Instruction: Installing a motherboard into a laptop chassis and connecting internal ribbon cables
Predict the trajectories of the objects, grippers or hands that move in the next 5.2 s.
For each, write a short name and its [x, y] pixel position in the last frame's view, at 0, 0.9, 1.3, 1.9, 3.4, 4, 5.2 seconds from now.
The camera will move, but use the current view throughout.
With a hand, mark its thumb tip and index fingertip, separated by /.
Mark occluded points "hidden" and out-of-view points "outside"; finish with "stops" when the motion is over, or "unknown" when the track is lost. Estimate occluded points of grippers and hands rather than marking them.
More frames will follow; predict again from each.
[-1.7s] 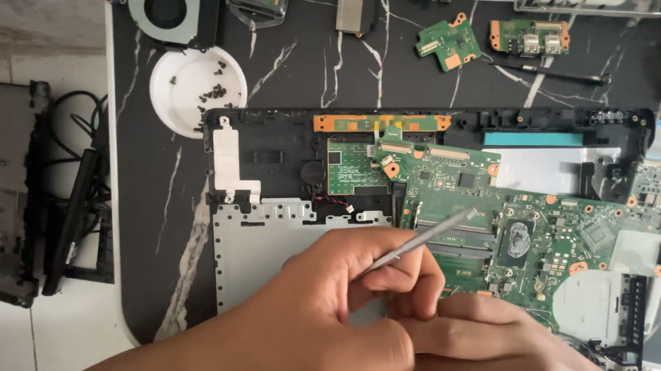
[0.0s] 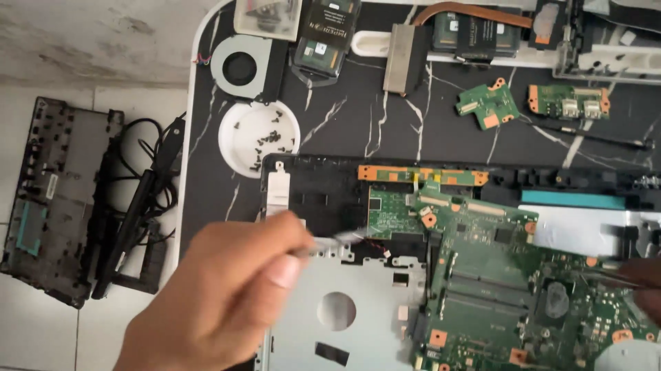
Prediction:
thin silver precision tool: [328, 245] [406, 244] stops
black-handled metal tweezers: [625, 281] [509, 276] [503, 270] [502, 272] [500, 273] stops
left hand: [294, 266]/[295, 280] [371, 234]/[383, 236] [366, 234]/[383, 235] [370, 231]/[386, 235] stops
right hand: [621, 297]/[595, 278] [522, 286]/[509, 267] [519, 286]/[503, 262] [515, 289]/[500, 267] [522, 292]/[501, 266] stops

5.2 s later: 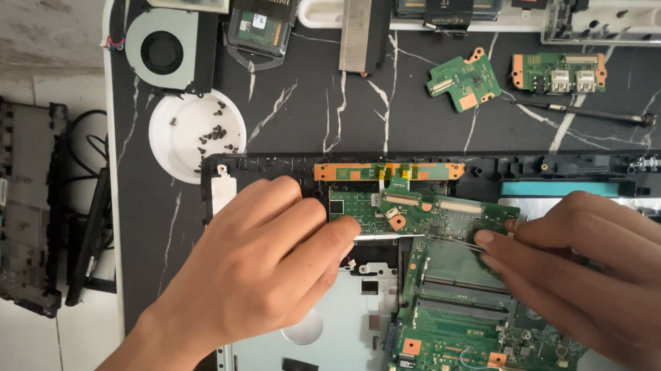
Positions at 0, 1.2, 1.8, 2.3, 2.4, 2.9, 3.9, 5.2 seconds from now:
thin silver precision tool: [375, 237] [375, 236] [377, 236] [373, 231] [373, 232] [373, 233] [376, 233] [381, 225]
left hand: [332, 228]/[349, 229] [334, 226]/[351, 227] [333, 226]/[351, 228] [331, 219]/[346, 223] [331, 220]/[347, 224] [329, 221]/[346, 227] [335, 217]/[350, 224] [333, 214]/[354, 216]
right hand: [514, 272]/[487, 246] [518, 274]/[492, 245] [513, 273]/[488, 245] [513, 273]/[486, 243] [512, 273]/[486, 243] [513, 274]/[484, 246] [514, 270]/[486, 241] [529, 269]/[494, 247]

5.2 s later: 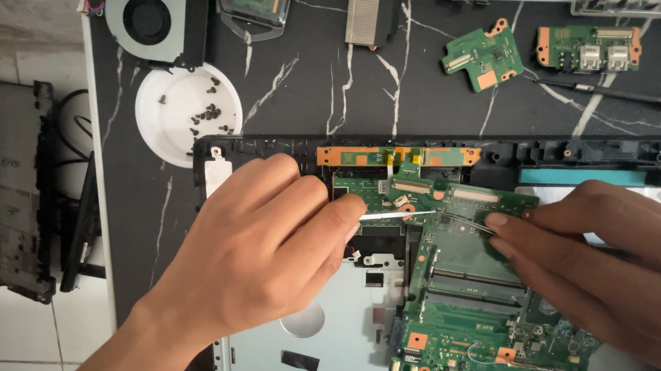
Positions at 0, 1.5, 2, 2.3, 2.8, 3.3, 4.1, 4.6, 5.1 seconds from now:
right hand: [536, 261]/[500, 238] [529, 261]/[500, 252] [539, 254]/[500, 251] [534, 250]/[501, 249] [537, 252]/[503, 250] [548, 243]/[504, 244] [519, 250]/[499, 240] [521, 248]/[498, 246] [527, 250]/[500, 250]

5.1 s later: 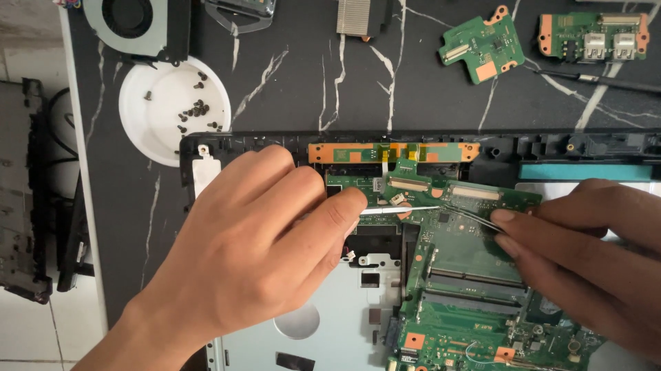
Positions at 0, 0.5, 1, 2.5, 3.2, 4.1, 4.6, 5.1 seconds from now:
right hand: [537, 245]/[508, 244] [530, 244]/[506, 242] [531, 241]/[502, 242] [533, 240]/[506, 240] [527, 246]/[505, 236] [526, 257]/[506, 221] stops

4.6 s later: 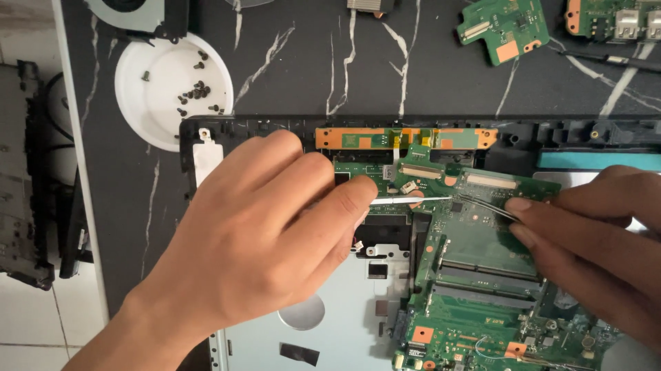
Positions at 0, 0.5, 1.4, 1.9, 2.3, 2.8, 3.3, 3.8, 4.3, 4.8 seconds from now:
black-handled metal tweezers: [516, 218] [518, 219] [524, 221] [531, 223] [532, 225] [533, 225] [533, 222] stops
left hand: [338, 188]/[364, 187] [339, 189]/[363, 188] [332, 188]/[361, 191] [334, 186]/[359, 191] [336, 186]/[359, 193] [330, 186]/[356, 193] [330, 187]/[354, 195] stops
right hand: [536, 252]/[517, 213] [537, 255]/[517, 217] [534, 252]/[525, 210] [540, 244]/[531, 208] [539, 241]/[523, 224] [540, 250]/[528, 213] [539, 250]/[533, 205] stops

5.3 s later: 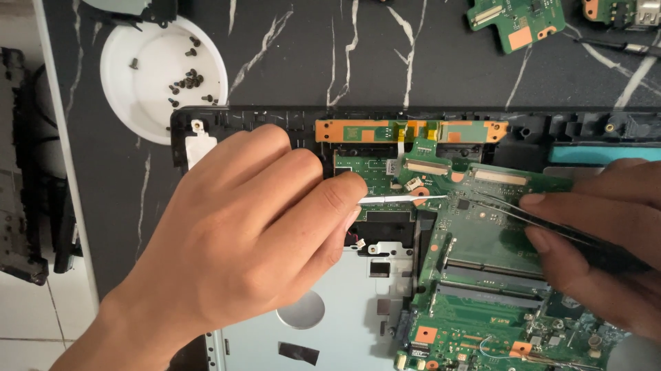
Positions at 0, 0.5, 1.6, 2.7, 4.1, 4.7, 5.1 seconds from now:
right hand: [543, 250]/[535, 205] [542, 246]/[538, 202] [543, 249]/[540, 202] [548, 251]/[544, 200] [549, 247]/[545, 197] stops

